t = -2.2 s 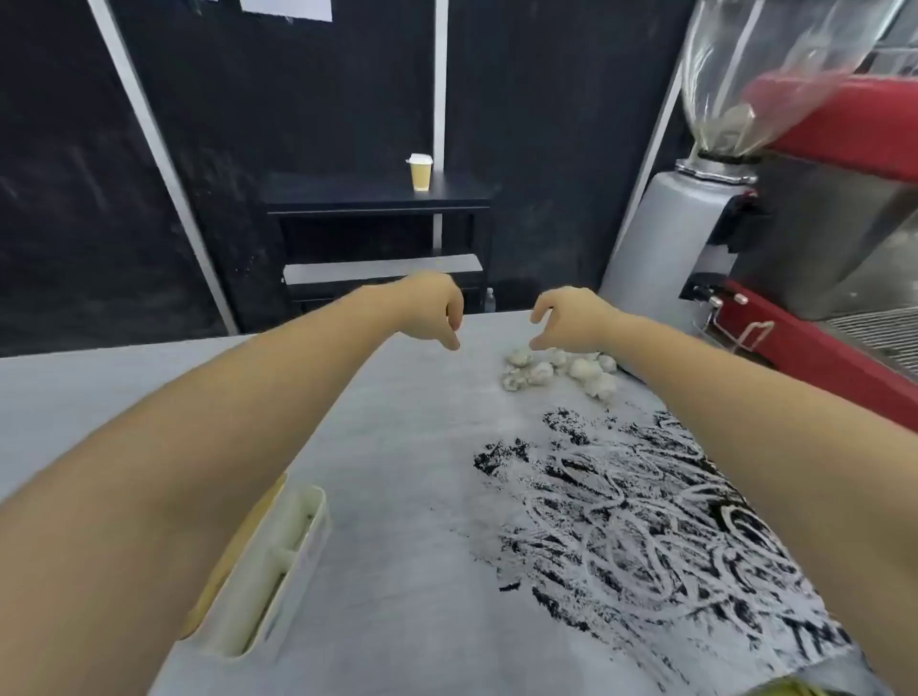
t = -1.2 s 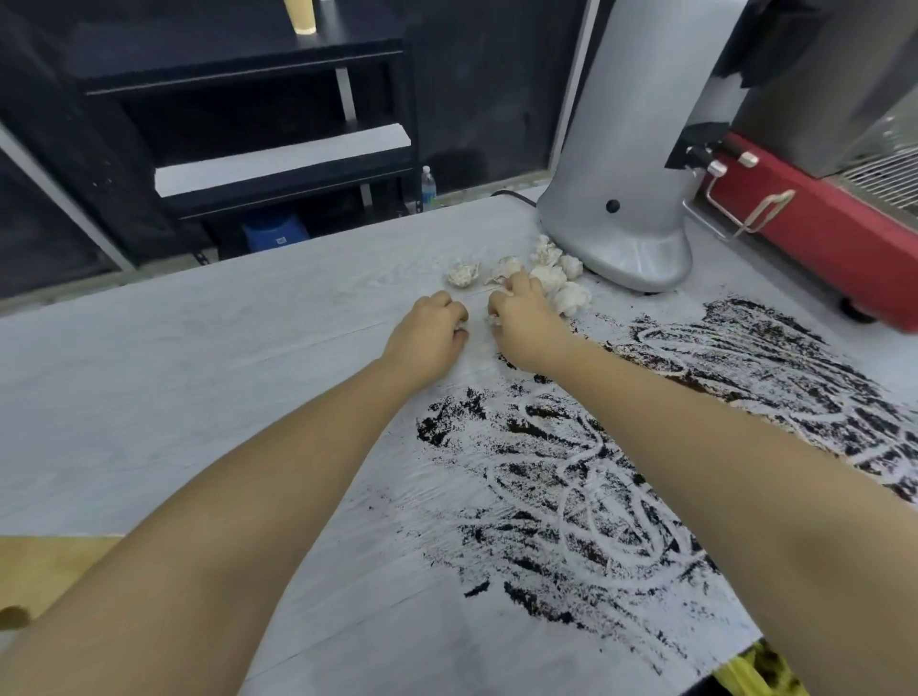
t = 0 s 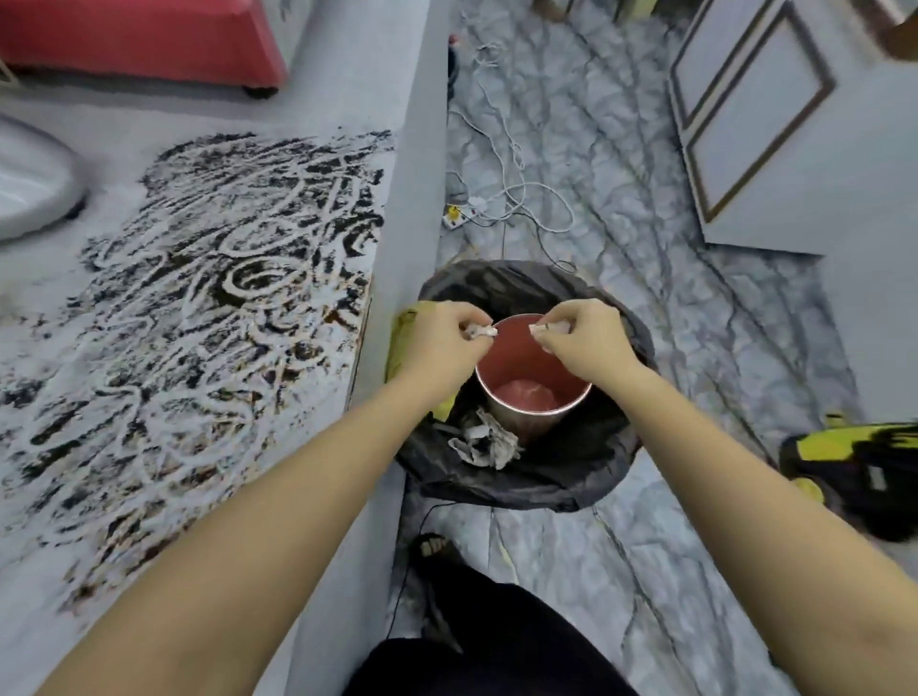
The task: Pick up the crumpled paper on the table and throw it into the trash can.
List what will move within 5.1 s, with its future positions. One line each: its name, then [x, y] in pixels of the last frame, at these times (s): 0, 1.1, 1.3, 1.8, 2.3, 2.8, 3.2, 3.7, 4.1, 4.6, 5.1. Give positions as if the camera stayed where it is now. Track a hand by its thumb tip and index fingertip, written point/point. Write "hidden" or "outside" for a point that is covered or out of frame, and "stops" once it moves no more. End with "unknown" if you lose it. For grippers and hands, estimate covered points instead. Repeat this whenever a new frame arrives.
crumpled white paper ball: [480, 332] [513, 390] [513, 390] [513, 390] [513, 390] [513, 390] [513, 390] [513, 390] hidden hidden hidden
crumpled white paper ball: [545, 332] [533, 390] [533, 390] [533, 390] [533, 390] [533, 390] [533, 390] [533, 390] hidden hidden hidden
crumpled white paper ball: outside outside outside outside outside outside [315, 395] [513, 369] [526, 372] hidden hidden
crumpled white paper ball: outside outside outside outside [6, 315] [115, 367] [423, 367] [581, 378] hidden hidden hidden
left hand: [493, 333]/[494, 324] [431, 326]/[416, 307] [235, 341]/[214, 325] outside outside [16, 445]/outside [344, 406]/[321, 398] [526, 369]/[523, 365] [539, 381]/[517, 354] [519, 364]/[502, 350] [116, 333]/[81, 343]
right hand: [532, 329]/[536, 333] [414, 295]/[434, 278] [199, 306]/[225, 281] outside outside [101, 399]/[72, 379] [395, 392]/[403, 356] [571, 387]/[579, 367] [563, 396]/[558, 353] [538, 352]/[533, 336] [135, 296]/[113, 283]

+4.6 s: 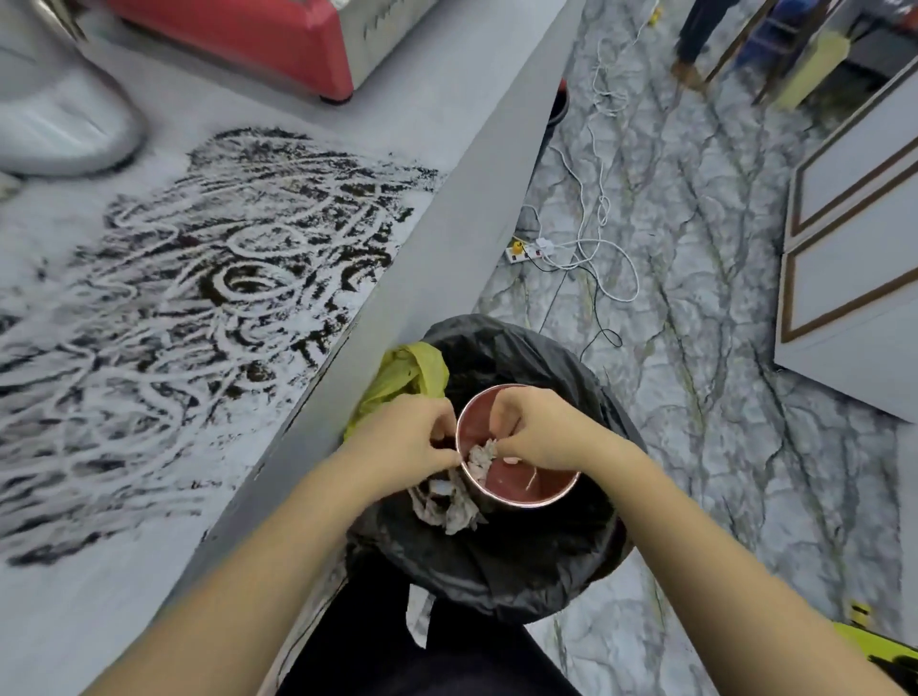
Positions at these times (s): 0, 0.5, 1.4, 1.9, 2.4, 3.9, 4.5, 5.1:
crumpled white paper ball: outside outside outside outside [459, 398] hidden hidden hidden
crumpled white paper ball: outside outside [52, 244] [124, 263] [532, 405] hidden hidden hidden
crumpled white paper ball: outside outside outside outside outside outside outside [4, 226]
crumpled white paper ball: [6, 185] [6, 185] [6, 185] [6, 185] [6, 185] [6, 185] [6, 185] [75, 219]
left hand: [466, 460]/[456, 437] [52, 313]/[15, 313] outside [37, 279]/[16, 254] [476, 411]/[471, 399] [268, 340]/[255, 322] outside outside
right hand: [494, 452]/[495, 434] [78, 285]/[60, 267] outside [109, 284]/[102, 259] [524, 415]/[526, 403] [244, 294]/[252, 258] outside [26, 219]/outside

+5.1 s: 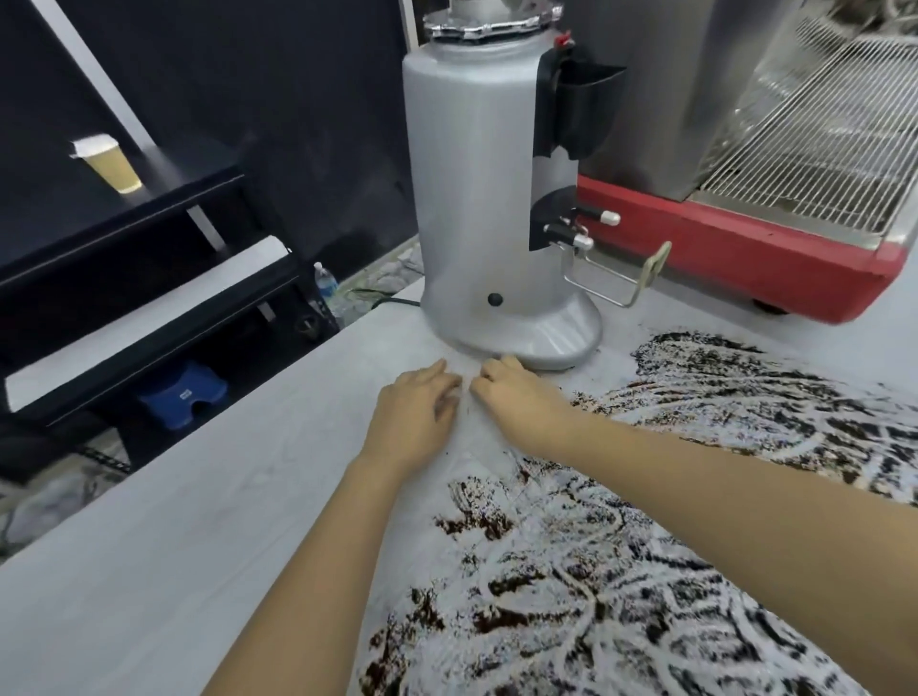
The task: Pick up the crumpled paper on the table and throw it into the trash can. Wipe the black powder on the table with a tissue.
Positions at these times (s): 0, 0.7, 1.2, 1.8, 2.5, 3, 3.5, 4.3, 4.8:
crumpled white paper ball: [511, 425] [626, 540] outside outside hidden hidden hidden hidden hidden
crumpled white paper ball: [570, 429] [757, 550] outside outside hidden hidden hidden hidden hidden
left hand: [451, 397]/[461, 381] [683, 558]/[683, 529] outside outside outside unknown
right hand: [504, 408]/[477, 379] [750, 566]/[738, 552] outside outside outside outside unknown

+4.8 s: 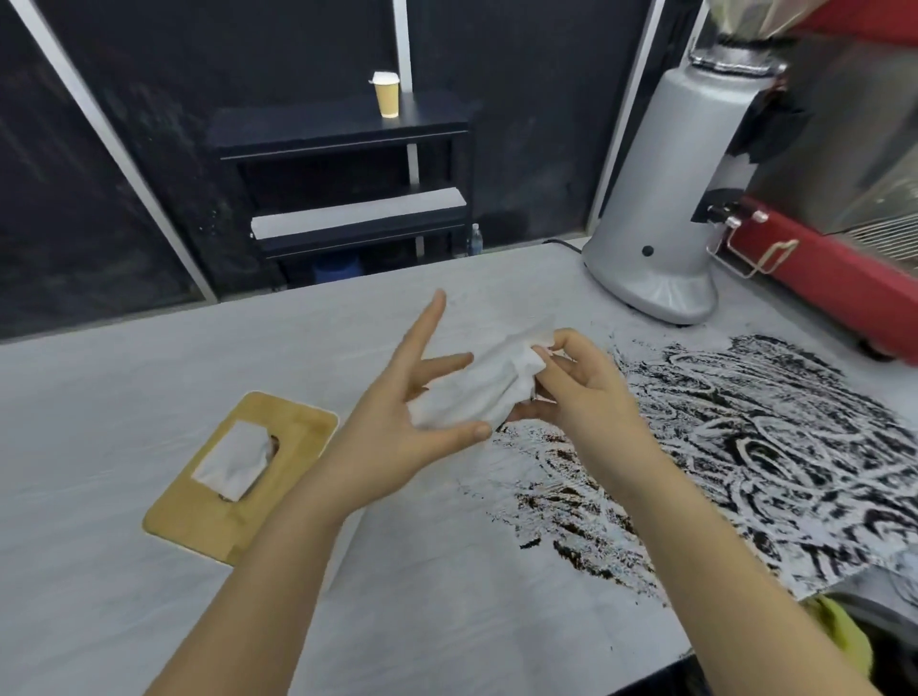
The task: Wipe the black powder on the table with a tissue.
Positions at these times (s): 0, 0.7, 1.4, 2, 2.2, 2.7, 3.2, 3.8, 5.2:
white tissue: [480, 387] [544, 297] [555, 303] [576, 344] [582, 383] [643, 309] [615, 392] [697, 324] [853, 350]
black powder: [732, 452] [732, 452] [732, 452] [732, 452] [732, 452] [732, 452] [714, 515] [692, 565] [692, 565]
left hand: [495, 431]/[452, 296] [533, 307]/[540, 305] [532, 319]/[538, 317] [542, 361]/[563, 357] [536, 398]/[563, 395] [622, 313]/[618, 315] [576, 397]/[592, 403] [655, 336]/[667, 332] [816, 341]/[831, 340]
right hand: [529, 354]/[519, 358] [569, 309]/[573, 304] [576, 330]/[571, 326] [602, 383]/[590, 372] [610, 436]/[594, 417] [666, 351]/[660, 339] [630, 454]/[618, 435] [723, 350]/[706, 342] [882, 396]/[868, 377]

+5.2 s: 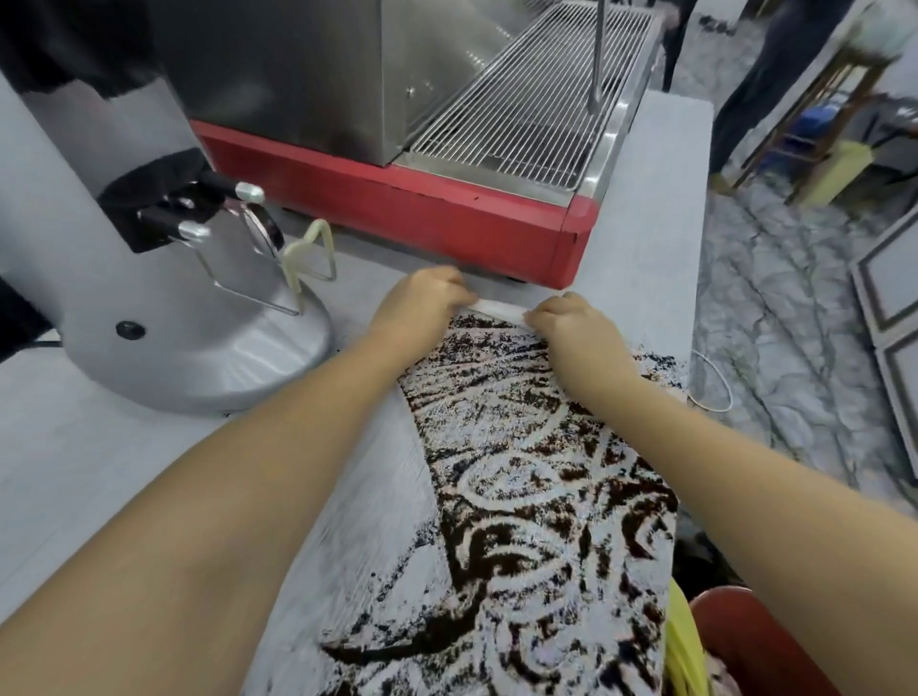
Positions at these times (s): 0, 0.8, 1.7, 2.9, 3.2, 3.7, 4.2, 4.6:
white tissue: [499, 310] [428, 637] [606, 325] [588, 445] [600, 343] [635, 323] [636, 406] [607, 587]
black powder: [531, 531] [437, 665] [507, 639] [507, 639] [507, 639] [507, 639] [507, 639] outside
left hand: [464, 302]/[477, 290] [340, 644]/[392, 617] [572, 326]/[580, 319] [503, 464]/[542, 461] [546, 366]/[569, 360] [583, 330]/[606, 323] [570, 380]/[607, 381] [559, 542]/[575, 540]
right hand: [552, 335]/[530, 317] [509, 676]/[482, 685] [657, 337]/[640, 329] [686, 439]/[631, 437] [666, 324]/[622, 328] [703, 324]/[667, 320] [713, 448]/[675, 427] outside/[656, 647]

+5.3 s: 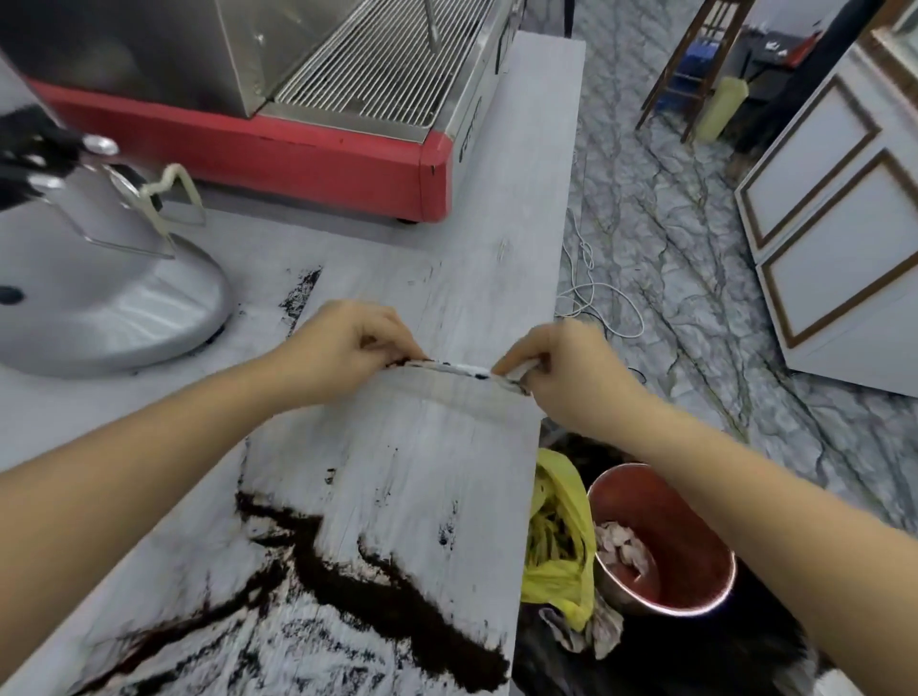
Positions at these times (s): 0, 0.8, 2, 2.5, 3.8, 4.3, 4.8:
white tissue: [462, 370] [431, 335] [361, 267] [315, 404] [219, 555] [51, 577] [67, 588]
black powder: [337, 603] [337, 603] [337, 603] [308, 589] [312, 653] [308, 693] [308, 693]
left hand: [401, 352]/[426, 359] [372, 330]/[395, 331] [296, 261]/[321, 255] [249, 414]/[273, 402] [132, 643]/[172, 586] outside outside/[7, 634]
right hand: [547, 367]/[496, 370] [488, 339]/[473, 341] [422, 278]/[394, 270] [389, 426]/[367, 419] [324, 523]/[277, 534] [177, 497]/[132, 533] [166, 529]/[140, 537]

